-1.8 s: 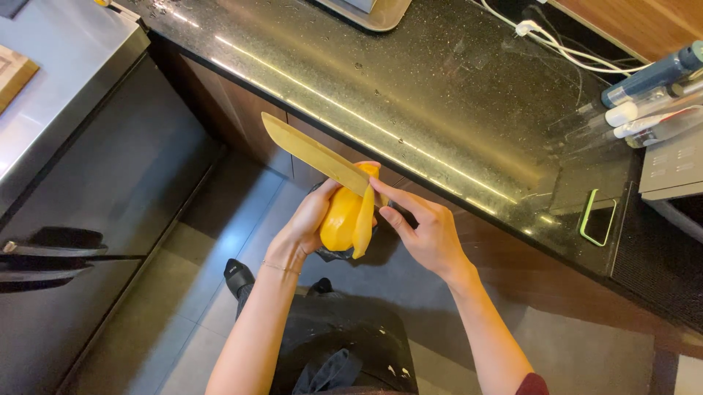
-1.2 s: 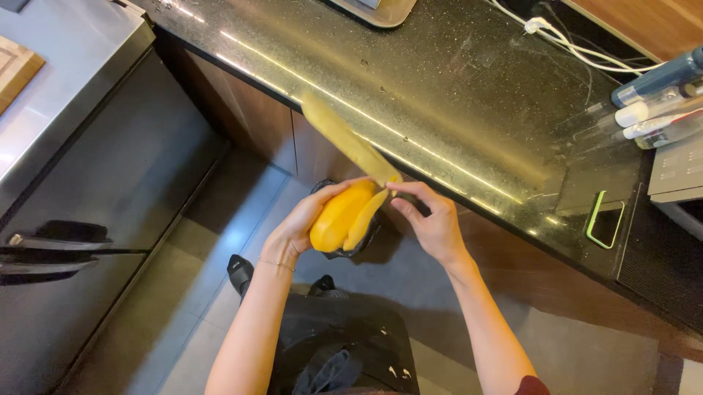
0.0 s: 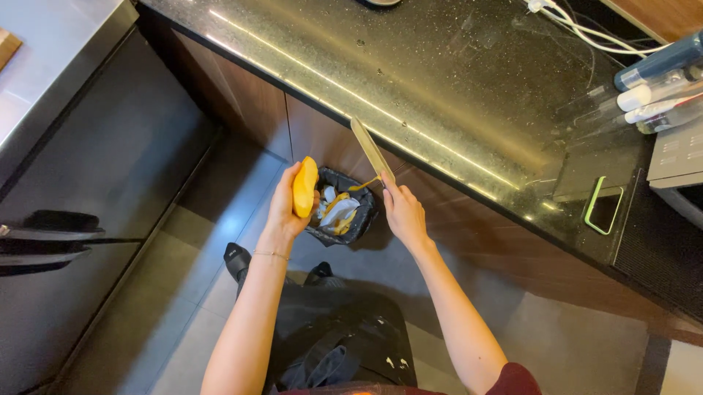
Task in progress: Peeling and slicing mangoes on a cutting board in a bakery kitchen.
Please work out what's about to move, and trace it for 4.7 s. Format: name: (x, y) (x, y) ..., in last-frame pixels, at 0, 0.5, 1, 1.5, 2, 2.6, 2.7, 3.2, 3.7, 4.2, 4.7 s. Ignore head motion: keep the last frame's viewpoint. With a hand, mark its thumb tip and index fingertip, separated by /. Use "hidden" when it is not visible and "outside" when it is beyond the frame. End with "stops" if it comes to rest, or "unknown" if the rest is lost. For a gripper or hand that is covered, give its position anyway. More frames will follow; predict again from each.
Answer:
large kitchen knife with black handle: (378, 162) (376, 163) (304, 215) (312, 191) (318, 178) (337, 159) (341, 157) (373, 167) (278, 157) outside outside
peeled mango half: (304, 188) (312, 187) (336, 179) (344, 173) (344, 177) (347, 203) (349, 206) (315, 191) (77, 178) outside outside
left hand: (297, 164)/(311, 173) (303, 165)/(317, 175) (327, 157)/(338, 170) (330, 155)/(341, 147) (333, 151)/(347, 143) (348, 168)/(366, 166) (351, 170)/(370, 173) (308, 170)/(322, 178) (30, 187)/(46, 175) outside outside
right hand: (385, 193)/(383, 174) (383, 197)/(395, 169) (345, 239)/(340, 196) (359, 226)/(355, 185) (368, 217)/(365, 177) (384, 206)/(385, 164) (387, 204)/(388, 163) (393, 208)/(383, 190) (297, 196)/(292, 197) outside (3, 97)/(22, 116)

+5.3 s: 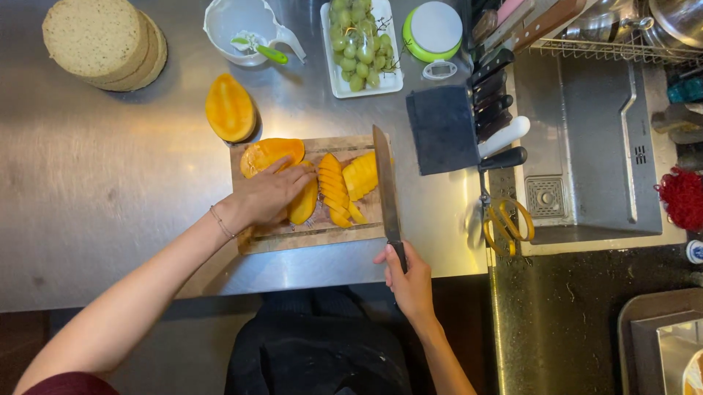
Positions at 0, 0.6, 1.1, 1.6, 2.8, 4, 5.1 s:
large kitchen knife with black handle: (388, 203) (318, 229) (324, 235) (318, 239) (321, 239) (311, 244) (305, 249)
peeled mango half: (303, 197) (287, 214) stops
left hand: (287, 210)/(312, 176) (294, 233)/(284, 203) (279, 230)/(296, 202) (291, 230)/(293, 205) (288, 231)/(287, 208) (277, 231)/(280, 211) (267, 236)/(274, 218)
right hand: (389, 247)/(381, 262) (328, 282)/(341, 275) (329, 275)/(346, 281) (325, 286)/(344, 284) (328, 282)/(343, 285) (318, 285)/(335, 288) (313, 293)/(332, 291)

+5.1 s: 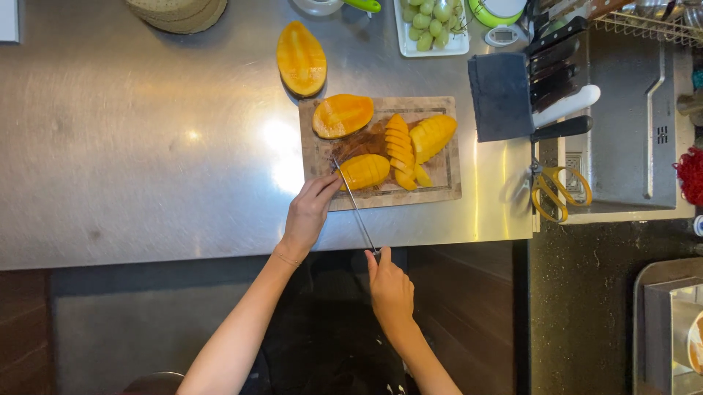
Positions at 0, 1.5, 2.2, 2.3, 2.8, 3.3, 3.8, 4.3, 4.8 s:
large kitchen knife with black handle: (357, 213) (442, 192) (473, 176) (500, 193) outside outside outside outside outside
peeled mango half: (362, 172) (406, 162) (409, 185) stops
flat mango middle section with pit: (343, 115) (343, 115) (359, 105) (412, 130) (559, 378) outside outside outside outside
row of mango slices: (400, 151) (417, 149) (422, 164) stops
left hand: (329, 198)/(340, 179) (387, 153)/(384, 137) (379, 135)/(358, 87) (404, 130)/(426, 106) (584, 357)/(595, 368) outside outside outside outside
right hand: (368, 254)/(382, 254) (443, 231)/(427, 238) (456, 227)/(440, 216) (476, 248)/(462, 237) outside outside outside outside outside

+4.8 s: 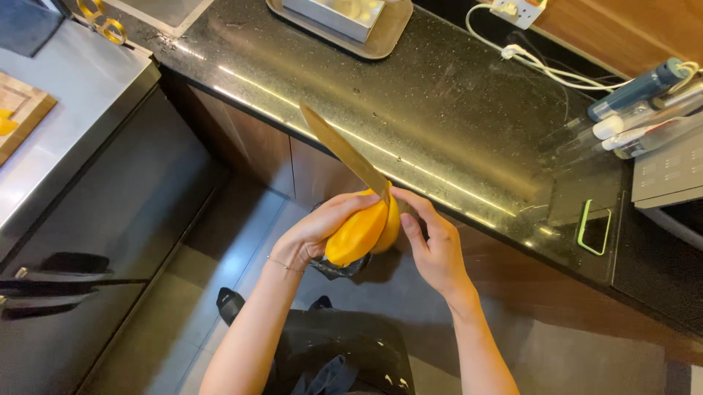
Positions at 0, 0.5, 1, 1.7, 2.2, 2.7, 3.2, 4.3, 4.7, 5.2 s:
large kitchen knife with black handle: (357, 163) (323, 198) (343, 216) (247, 231) (53, 261) outside outside outside outside outside
flat mango middle section with pit: (357, 230) (314, 255) (305, 245) (302, 218) (124, 193) outside outside outside outside outside
left hand: (370, 195)/(383, 206) (329, 231)/(340, 243) (311, 223)/(321, 234) (291, 197)/(302, 195) (105, 189)/(113, 172) outside outside outside outside outside
right hand: (401, 216)/(397, 189) (355, 234)/(351, 217) (360, 240)/(355, 230) (351, 242)/(350, 221) (134, 268)/(113, 208) outside outside outside outside outside

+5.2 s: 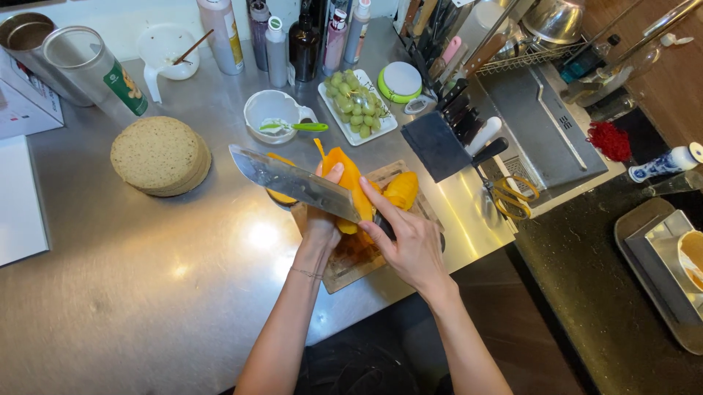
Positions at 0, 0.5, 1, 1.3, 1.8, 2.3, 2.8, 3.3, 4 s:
large kitchen knife with black handle: (313, 192) (317, 190) (343, 165) (390, 179) (382, 203) (377, 177) (321, 225) (371, 223) outside
flat mango middle section with pit: (344, 187) (347, 190) (341, 206) (321, 210) (329, 199) (337, 210) (335, 200) (388, 207) outside
left hand: (337, 169)/(336, 157) (337, 169)/(342, 162) (328, 184)/(337, 177) (299, 182)/(330, 186) (321, 172)/(344, 171) (330, 185)/(345, 177) (327, 166)/(334, 168) (386, 173)/(396, 175) outside
right hand: (361, 225)/(364, 180) (369, 222)/(367, 182) (373, 215)/(369, 187) (401, 220)/(393, 194) (370, 220)/(352, 223) (368, 216)/(359, 226) (361, 259)/(361, 217) (407, 270)/(414, 233) outside

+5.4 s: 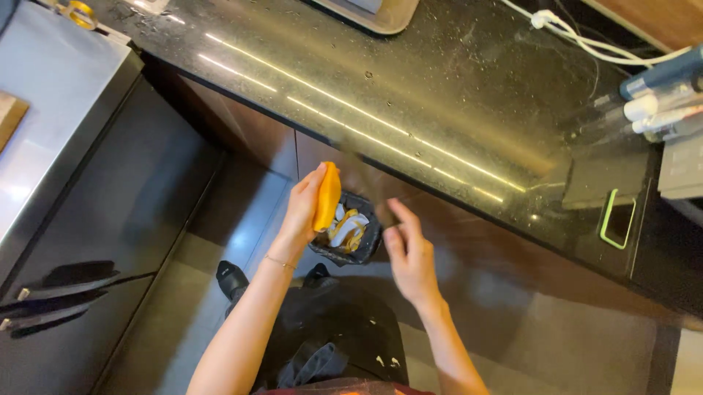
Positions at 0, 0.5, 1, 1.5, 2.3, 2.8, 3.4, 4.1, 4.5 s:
large kitchen knife with black handle: (369, 187) (131, 241) outside outside outside (377, 219) (255, 160) outside hidden
flat mango middle section with pit: (326, 196) (124, 216) outside outside outside (293, 234) (262, 303) hidden hidden
left hand: (323, 168)/(338, 175) (151, 169)/(173, 174) outside outside outside (293, 207)/(301, 216) (49, 199)/(56, 186) outside outside
right hand: (388, 231)/(396, 203) (204, 258)/(186, 199) outside outside outside (344, 268)/(383, 248) (269, 219)/(288, 174) outside outside

